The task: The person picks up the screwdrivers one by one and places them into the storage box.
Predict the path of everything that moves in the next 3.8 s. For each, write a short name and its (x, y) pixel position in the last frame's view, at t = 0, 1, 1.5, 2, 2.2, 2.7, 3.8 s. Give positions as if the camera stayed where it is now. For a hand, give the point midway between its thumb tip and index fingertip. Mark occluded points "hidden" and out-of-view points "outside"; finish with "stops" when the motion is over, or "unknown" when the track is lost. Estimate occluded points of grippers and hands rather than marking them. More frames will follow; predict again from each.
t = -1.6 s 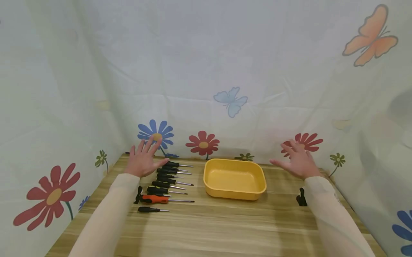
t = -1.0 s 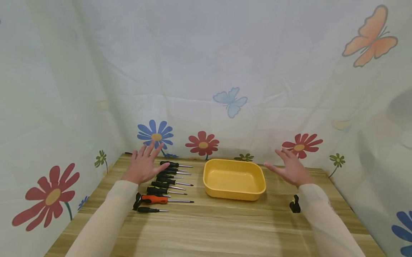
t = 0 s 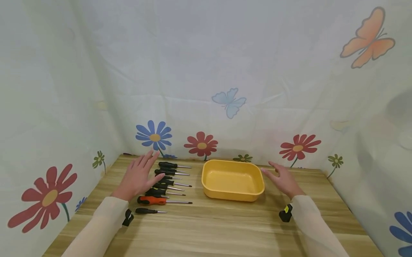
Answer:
left hand: (159, 163) (156, 175) (154, 177) (150, 181) (149, 183) (144, 186) (141, 196)
right hand: (261, 164) (257, 168) (255, 171) stops

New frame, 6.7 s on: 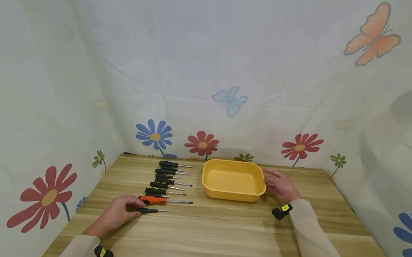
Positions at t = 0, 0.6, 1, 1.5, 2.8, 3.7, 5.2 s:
small black screwdriver: (151, 211) (152, 211) (152, 211) (153, 208) (168, 190) (187, 174) (212, 163)
left hand: (142, 208) (142, 209) (142, 211) (144, 207) (159, 188) (178, 173) (203, 162)

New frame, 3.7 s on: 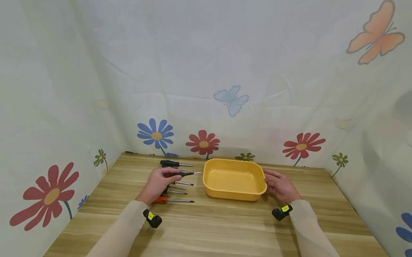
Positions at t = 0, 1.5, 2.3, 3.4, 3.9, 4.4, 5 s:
small black screwdriver: (188, 173) (213, 162) (223, 165) (226, 169) (228, 171) (228, 173) (228, 175)
left hand: (179, 172) (204, 161) (215, 163) (220, 165) (221, 168) (216, 168) (216, 171)

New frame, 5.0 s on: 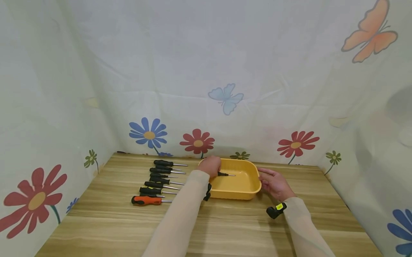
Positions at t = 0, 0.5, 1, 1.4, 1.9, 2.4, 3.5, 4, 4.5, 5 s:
left hand: (211, 170) (211, 171) (209, 168) (211, 169) (210, 167) (205, 168) (184, 182) (172, 190) (156, 193) (146, 194)

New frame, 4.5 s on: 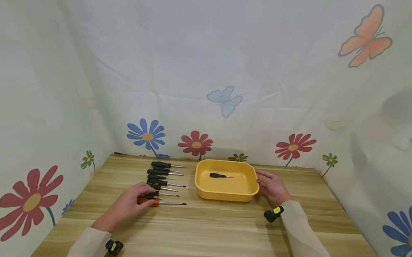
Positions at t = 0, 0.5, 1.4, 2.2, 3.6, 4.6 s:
orange-handled screwdriver: (156, 203) (156, 203) (155, 203) (156, 203) (158, 200) (173, 187)
left hand: (154, 195) (144, 195) (139, 198) (142, 201) (143, 196) (155, 185)

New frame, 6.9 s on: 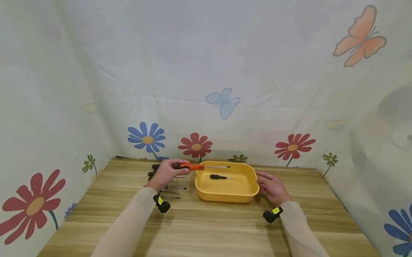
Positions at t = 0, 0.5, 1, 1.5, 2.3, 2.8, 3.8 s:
orange-handled screwdriver: (202, 167) (210, 169) (214, 172) (219, 173) (223, 177) stops
left hand: (187, 166) (195, 166) (200, 168) (206, 170) (210, 175) (207, 179) (207, 177)

